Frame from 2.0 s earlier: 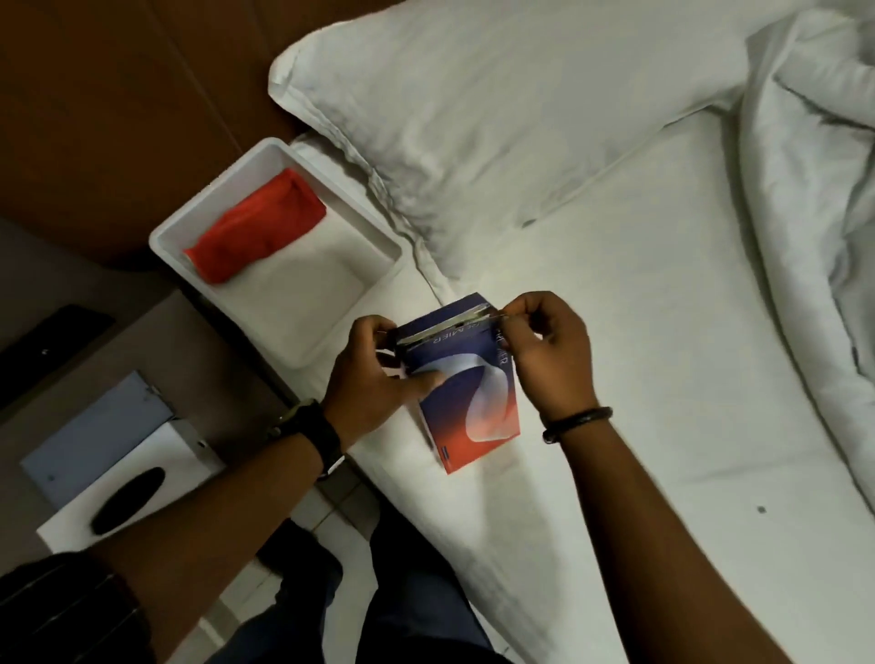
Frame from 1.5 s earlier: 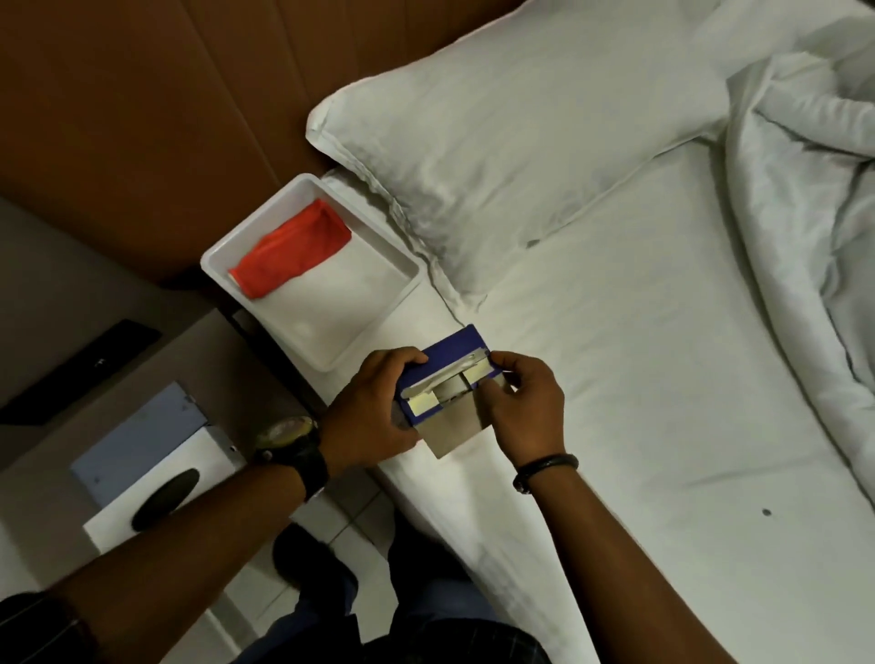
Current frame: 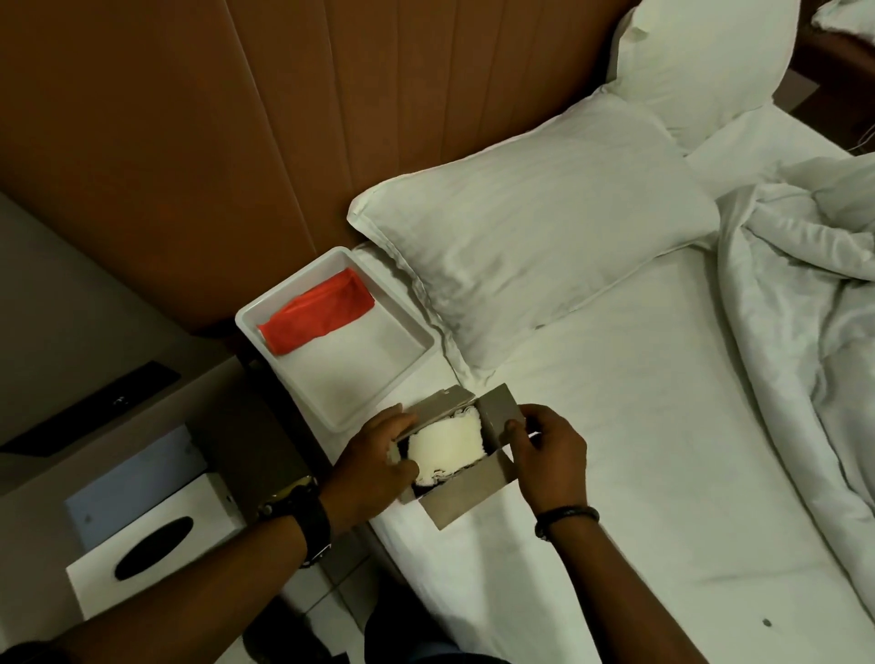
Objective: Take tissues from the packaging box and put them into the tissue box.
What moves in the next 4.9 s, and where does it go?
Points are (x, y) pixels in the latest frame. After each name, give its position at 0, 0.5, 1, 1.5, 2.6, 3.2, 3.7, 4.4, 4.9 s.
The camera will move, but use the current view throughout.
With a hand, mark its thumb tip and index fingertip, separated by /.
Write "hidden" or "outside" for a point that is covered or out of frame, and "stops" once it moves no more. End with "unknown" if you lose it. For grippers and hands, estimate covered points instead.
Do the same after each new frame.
blue and red cardboard tissue packaging box: (461, 465) (449, 470) (470, 465) (458, 474) (465, 473) (460, 474) (451, 475) (463, 440) (468, 473)
stack of white tissues: (447, 445) (445, 450) (454, 440) (443, 460) (446, 470) (455, 457) (463, 436) (479, 324) (450, 321)
left hand: (412, 461)/(417, 410) (427, 464)/(423, 412) (455, 479)/(422, 405) (452, 503)/(428, 425) (464, 502)/(439, 413) (461, 493)/(445, 417) (453, 496)/(435, 419) (451, 490)/(430, 414) (459, 446)/(440, 423)
right hand: (514, 422)/(509, 413) (469, 471)/(466, 465) (503, 422)/(495, 409) (464, 460)/(450, 426) (459, 467)/(440, 419) (468, 452)/(455, 419) (497, 423)/(475, 396) (541, 303)/(539, 281) (504, 293)/(504, 282)

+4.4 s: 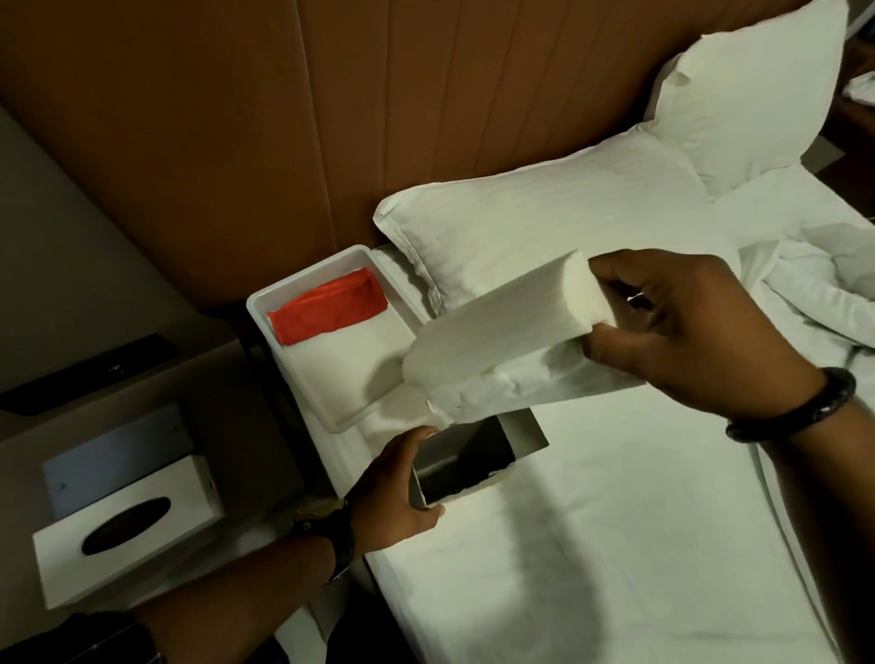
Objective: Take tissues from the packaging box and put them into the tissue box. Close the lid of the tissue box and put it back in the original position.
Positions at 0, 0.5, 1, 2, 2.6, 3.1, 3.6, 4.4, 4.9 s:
blue and red cardboard tissue packaging box: (469, 459) (469, 493) (398, 468) hidden hidden hidden hidden hidden hidden
stack of white tissues: (513, 342) (474, 331) (288, 342) outside (42, 449) (27, 445) (29, 452) outside outside
white tissue box lid with oval slot: (127, 527) (127, 527) (127, 527) (127, 527) (127, 527) (127, 527) (127, 527) (127, 521) (85, 492)
left hand: (448, 508)/(435, 426) (461, 463)/(442, 437) (221, 358)/(271, 365) (1, 480)/(17, 479) (37, 471)/(57, 475) (44, 466)/(36, 461) (113, 476)/(78, 442) (44, 555)/(68, 560) outside
right hand: (582, 330)/(580, 307) (539, 314)/(539, 303) (397, 324)/(389, 316) (113, 433)/(106, 436) (142, 426)/(148, 422) (130, 421)/(144, 400) (122, 459)/(129, 424) (183, 474)/(198, 465) (141, 467)/(158, 451)

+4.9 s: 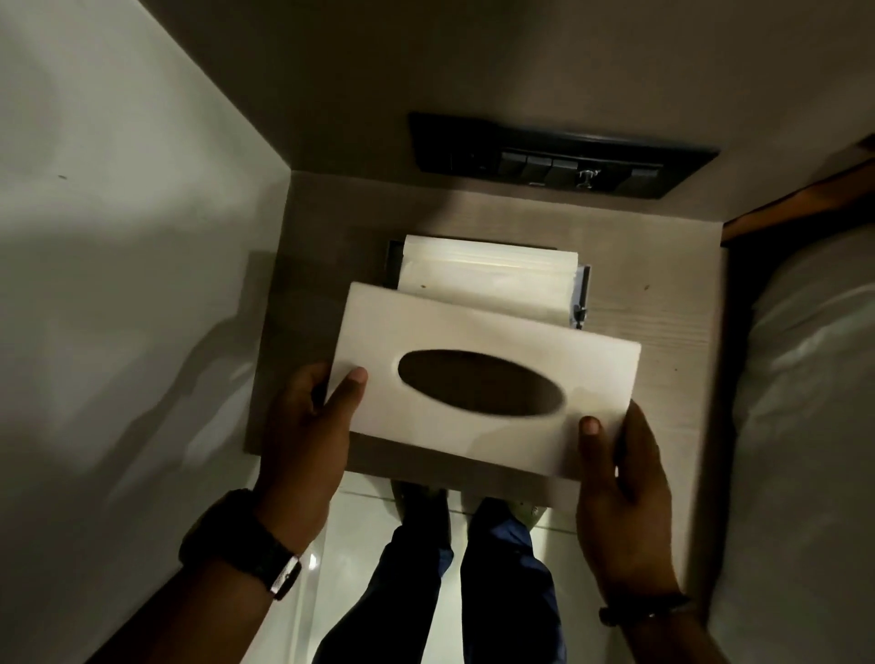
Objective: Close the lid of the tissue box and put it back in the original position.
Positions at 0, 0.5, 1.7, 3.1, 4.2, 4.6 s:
white tissue box lid with oval slot: (481, 383) (489, 267) (483, 296) (477, 309) stops
left hand: (358, 368)/(354, 365) (384, 249)/(378, 255) (384, 291)/(372, 290) (380, 319)/(374, 317) (388, 330)/(382, 336) (445, 355)/(389, 275)
right hand: (591, 418)/(598, 385) (584, 269)/(581, 275) (560, 325)/(593, 300) (564, 341)/(583, 313) (566, 333)/(584, 312) (550, 326)/(584, 281)

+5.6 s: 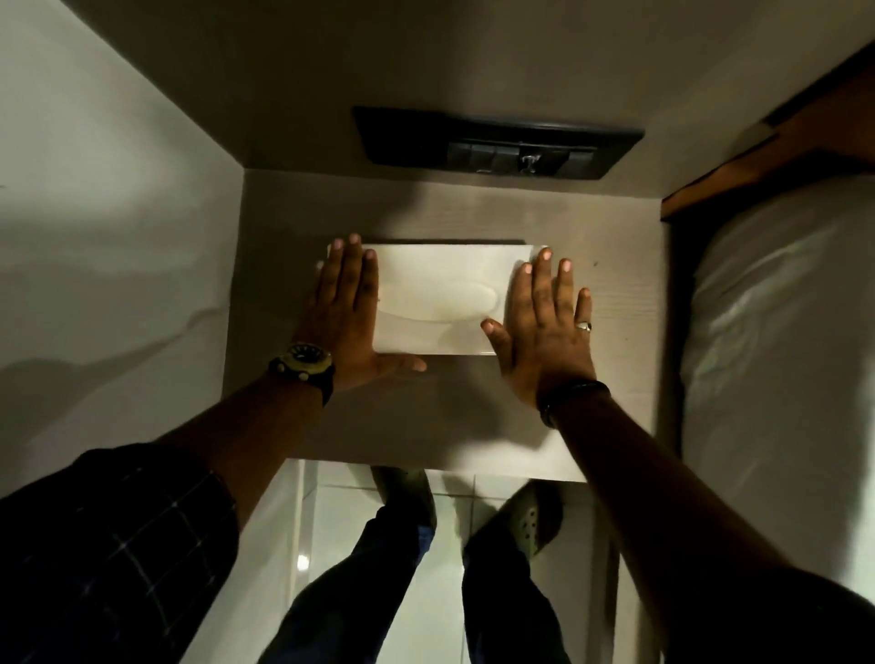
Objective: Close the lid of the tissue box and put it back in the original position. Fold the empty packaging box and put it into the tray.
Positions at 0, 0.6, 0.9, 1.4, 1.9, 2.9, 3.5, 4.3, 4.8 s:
white tissue box lid with oval slot: (440, 300) (456, 315) stops
left hand: (422, 362)/(366, 250) outside/(827, 583) outside outside outside outside outside unknown
right hand: (491, 318)/(530, 265) outside outside outside unknown

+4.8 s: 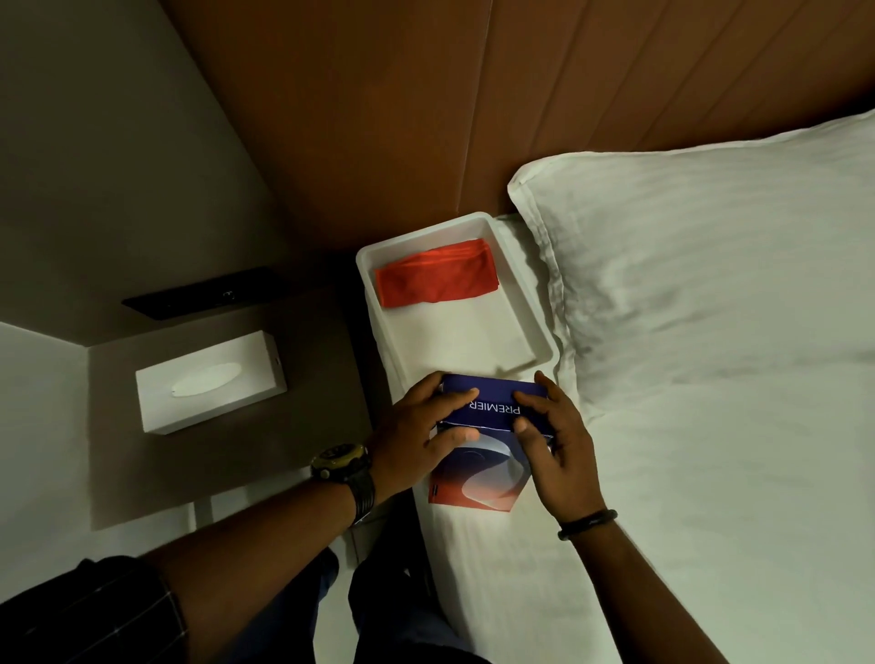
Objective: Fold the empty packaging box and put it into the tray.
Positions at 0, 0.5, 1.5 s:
blue and red cardboard tissue packaging box: (487, 442) (486, 397) (471, 344)
left hand: (475, 423)/(473, 385) (422, 393)/(413, 385) (413, 377)/(413, 365)
right hand: (520, 419)/(516, 393) (569, 374)/(562, 354) (539, 349)/(542, 346)

